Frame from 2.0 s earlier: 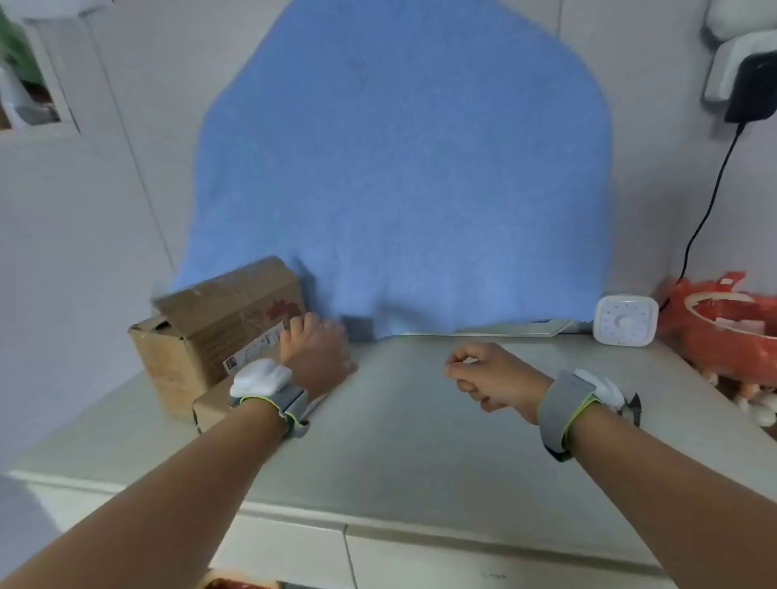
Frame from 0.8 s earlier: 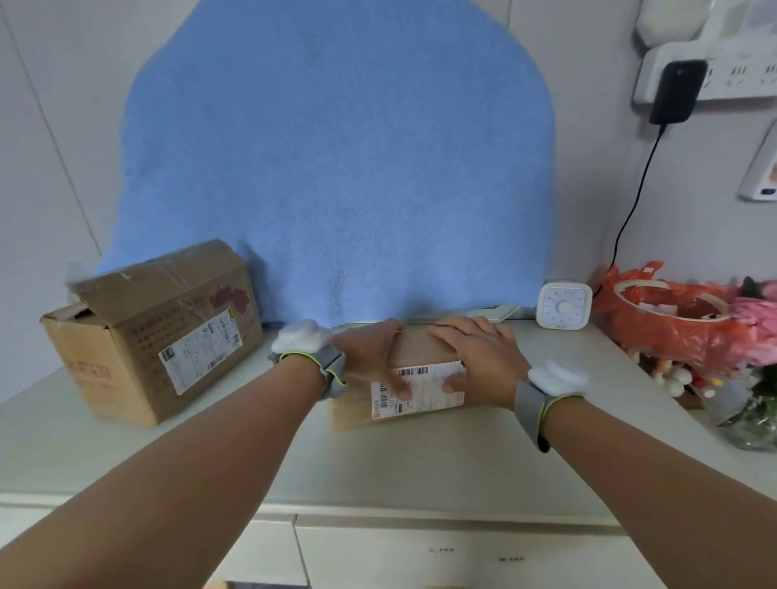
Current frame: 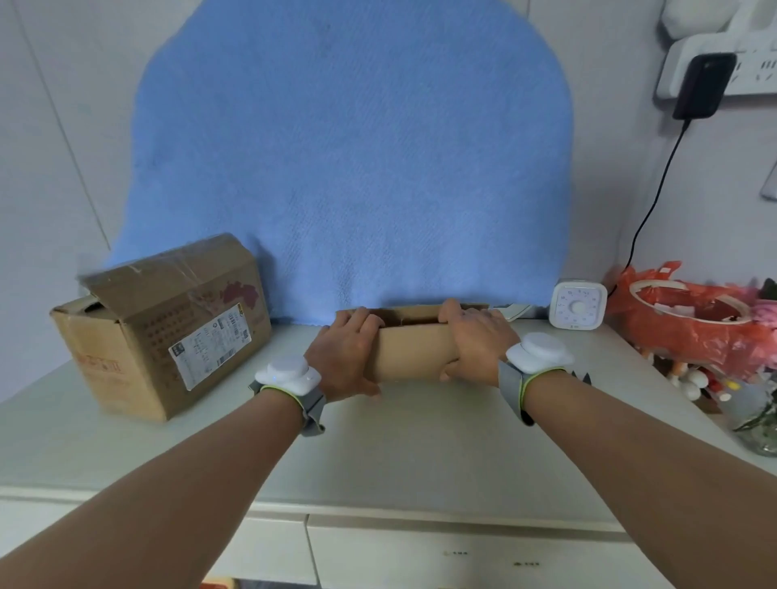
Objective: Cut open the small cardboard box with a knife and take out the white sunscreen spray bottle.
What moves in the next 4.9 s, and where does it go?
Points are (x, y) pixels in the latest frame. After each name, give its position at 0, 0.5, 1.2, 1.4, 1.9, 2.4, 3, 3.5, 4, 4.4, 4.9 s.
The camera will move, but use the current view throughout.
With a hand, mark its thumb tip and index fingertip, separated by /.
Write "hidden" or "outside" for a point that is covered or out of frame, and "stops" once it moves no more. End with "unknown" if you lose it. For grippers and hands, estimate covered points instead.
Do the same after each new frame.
small cardboard box: (413, 345) (413, 353) (430, 354) (431, 356) (431, 357) (421, 359) (433, 359) (436, 358) (436, 358) (434, 358) (428, 356)
dark green thread snips: (585, 384) (585, 384) (573, 399) (554, 389) (479, 318) (409, 297) (470, 303) (510, 304) (576, 380) (572, 397) (572, 397)
left hand: (383, 391)/(381, 327) (391, 376)/(388, 295) (398, 359)/(389, 338) (395, 363)/(392, 337) (394, 366)/(396, 332) (394, 365)/(393, 337) (382, 355)/(382, 348) (377, 353)/(380, 349) (381, 356)/(381, 345) (380, 354)/(381, 345) (416, 318)/(380, 344)
right hand: (440, 369)/(446, 320) (452, 368)/(435, 320) (555, 391)/(598, 372) (547, 395)/(562, 400) (475, 307)/(477, 304) (394, 310)/(403, 311) (456, 315)/(461, 319) (494, 311)/(498, 314) (598, 373)/(571, 353) (465, 358)/(466, 331) (471, 355)/(475, 321)

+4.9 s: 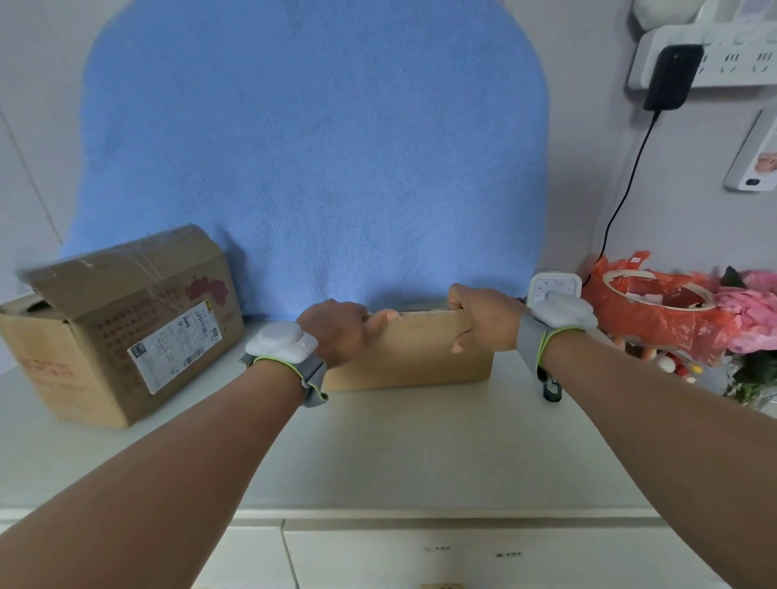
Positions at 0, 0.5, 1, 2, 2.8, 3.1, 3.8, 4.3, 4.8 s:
small cardboard box: (408, 350) (406, 353) (411, 348) (414, 338) (412, 332) (407, 331) (410, 347) (405, 348) (403, 346)
white and orange sunscreen spray bottle: hidden hidden hidden (410, 360) (410, 360) (410, 360) (410, 360) (392, 362) (391, 361)
left hand: (395, 312)/(359, 339) (382, 317)/(359, 332) (370, 343)/(363, 306) (371, 365)/(344, 282) (364, 357)/(336, 276) (320, 335)/(338, 282) (338, 307)/(328, 321) (341, 301)/(330, 314) (343, 298)/(332, 309)
right hand: (451, 348)/(455, 313) (460, 343)/(465, 329) (453, 341)/(455, 305) (452, 289)/(479, 284) (487, 313)/(477, 304) (494, 307)/(479, 303) (484, 313)/(500, 303) (439, 361)/(425, 335) (432, 357)/(413, 336)

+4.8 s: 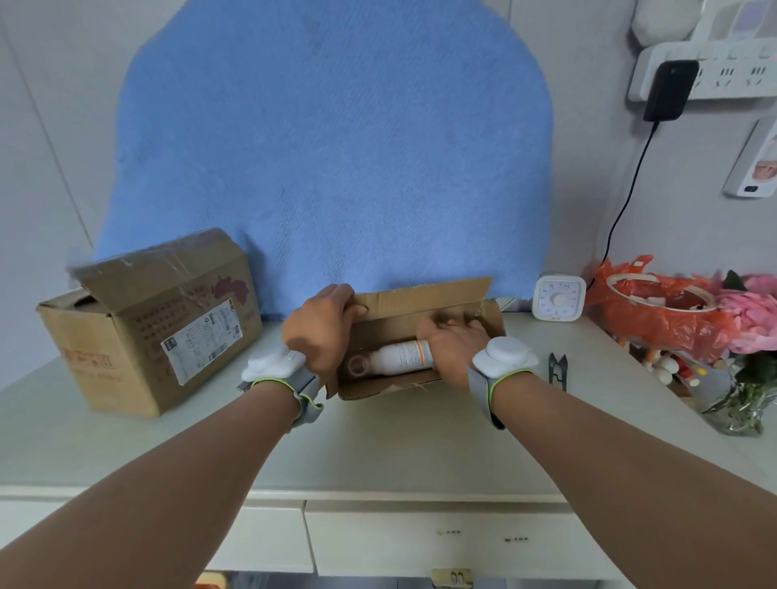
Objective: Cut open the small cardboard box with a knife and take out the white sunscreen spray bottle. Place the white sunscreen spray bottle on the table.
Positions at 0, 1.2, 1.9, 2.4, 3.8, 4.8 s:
small cardboard box: (416, 342) (349, 322) stops
white and orange sunscreen spray bottle: (404, 357) (439, 249) (440, 331) (434, 312) (482, 322) (497, 303)
left hand: (360, 297)/(349, 308) (272, 287)/(266, 274) (458, 314)/(473, 312) (471, 322)/(436, 292) (479, 281)/(516, 322) (489, 323)/(498, 328)
right hand: (443, 355)/(425, 335) (424, 276)/(442, 247) (432, 358)/(429, 316) (479, 290)/(461, 288) (488, 277)/(468, 304) (518, 269)/(468, 276)

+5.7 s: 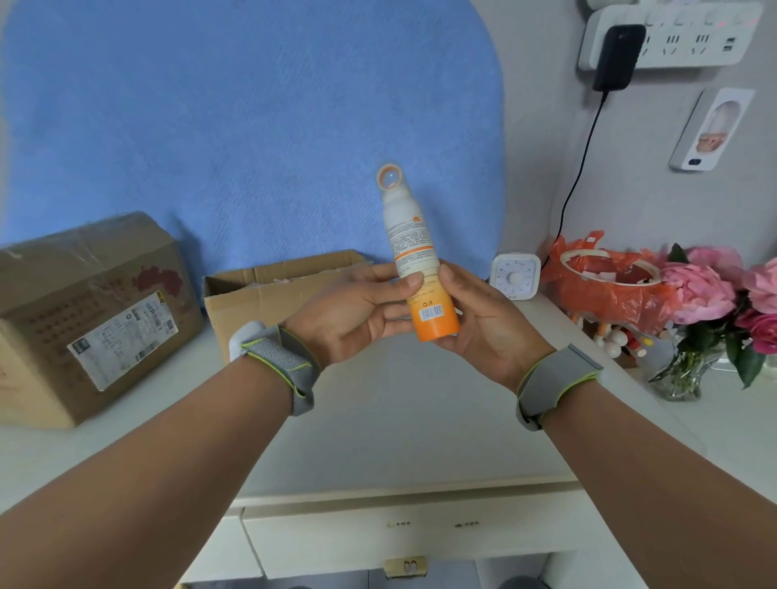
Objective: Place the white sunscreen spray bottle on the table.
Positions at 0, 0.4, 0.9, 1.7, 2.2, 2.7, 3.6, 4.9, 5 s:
white and orange sunscreen spray bottle: (416, 256) (411, 255) (409, 249) (428, 276) (422, 273) (423, 266) (422, 258) (410, 254) (410, 254)
left hand: (420, 282)/(436, 279) (412, 283)/(427, 278) (427, 289)/(406, 267) (407, 279)/(415, 280) (401, 312)/(411, 302) (410, 309)/(412, 295) (417, 310)/(409, 280) (335, 349)/(330, 331) (304, 339)/(291, 325)
right hand: (439, 268)/(418, 261) (429, 273)/(416, 263) (396, 309)/(414, 275) (431, 285)/(415, 289) (417, 318)/(428, 287) (409, 308)/(424, 287) (419, 307)/(429, 286) (382, 354)/(397, 329) (367, 344)/(381, 318)

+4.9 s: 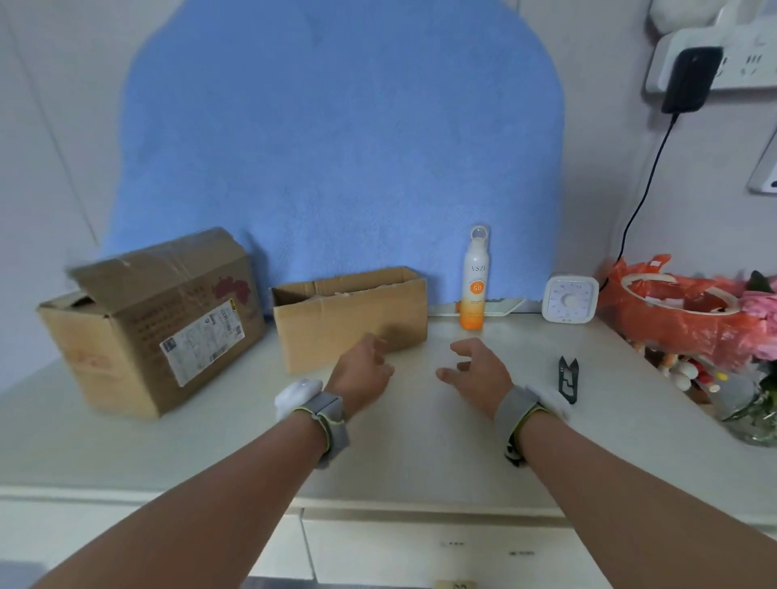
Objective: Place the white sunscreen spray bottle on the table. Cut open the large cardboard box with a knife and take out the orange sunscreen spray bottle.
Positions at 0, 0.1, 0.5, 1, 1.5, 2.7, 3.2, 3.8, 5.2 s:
small cardboard box: (351, 319) (352, 318) (331, 307) (330, 306) (328, 307) (309, 294) stops
dark green thread snips: (568, 380) (568, 380) (568, 380) (568, 380) (568, 380) (568, 380) (556, 362) (542, 341) (523, 231)
large cardboard box with red print: (158, 323) (158, 323) (158, 323) (179, 336) (165, 348) (344, 345) (408, 336) (422, 334) (415, 338)
left hand: (390, 362)/(385, 344) (360, 350)/(349, 337) (329, 331)/(315, 307) (209, 313)/(147, 285) (171, 342)/(130, 298) (316, 360)/(321, 276) (407, 344)/(400, 265) (427, 341)/(418, 264) (442, 274)/(422, 276)
right hand: (435, 370)/(449, 346) (421, 359)/(434, 334) (371, 358)/(386, 324) (368, 362)/(376, 332) (355, 354)/(374, 317) (424, 291)/(409, 311) (528, 353)/(550, 347) (559, 343)/(565, 349) (508, 228)/(516, 239)

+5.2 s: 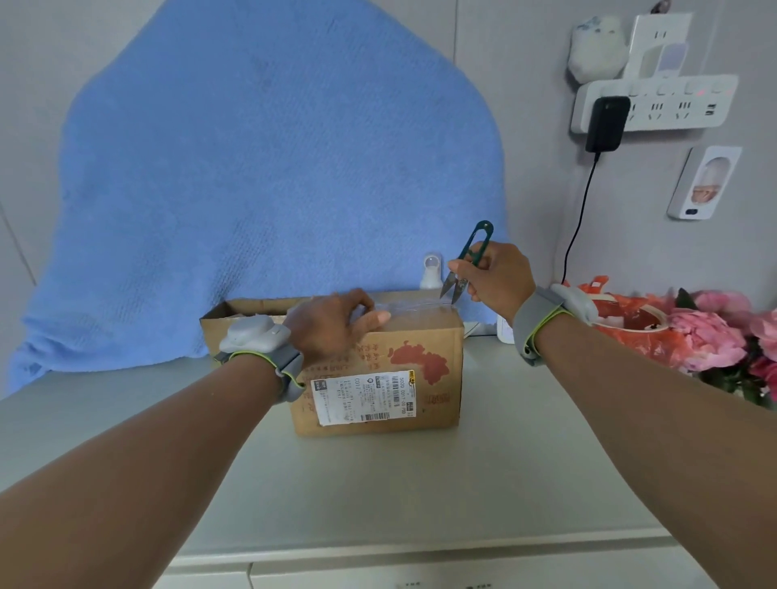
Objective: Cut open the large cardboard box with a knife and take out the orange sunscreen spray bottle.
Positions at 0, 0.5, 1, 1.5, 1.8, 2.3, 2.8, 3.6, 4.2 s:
dark green thread snips: (467, 261) (481, 274) (479, 281) (502, 292) (511, 287) (501, 312) (511, 291) (371, 269) (439, 268)
left hand: (389, 307)/(373, 309) (395, 307)/(376, 312) (396, 313)/(378, 312) (397, 312)/(378, 313) (397, 313)/(378, 313) (397, 312)/(377, 314) (398, 311)/(377, 313) (360, 310)/(343, 274) (359, 309)/(358, 303)
right hand: (452, 260)/(460, 270) (468, 264)/(465, 276) (467, 271)/(462, 284) (490, 285)/(487, 298) (482, 281)/(485, 286) (470, 295)/(471, 299) (485, 276)/(485, 279) (354, 283)/(362, 294) (426, 274)/(431, 292)

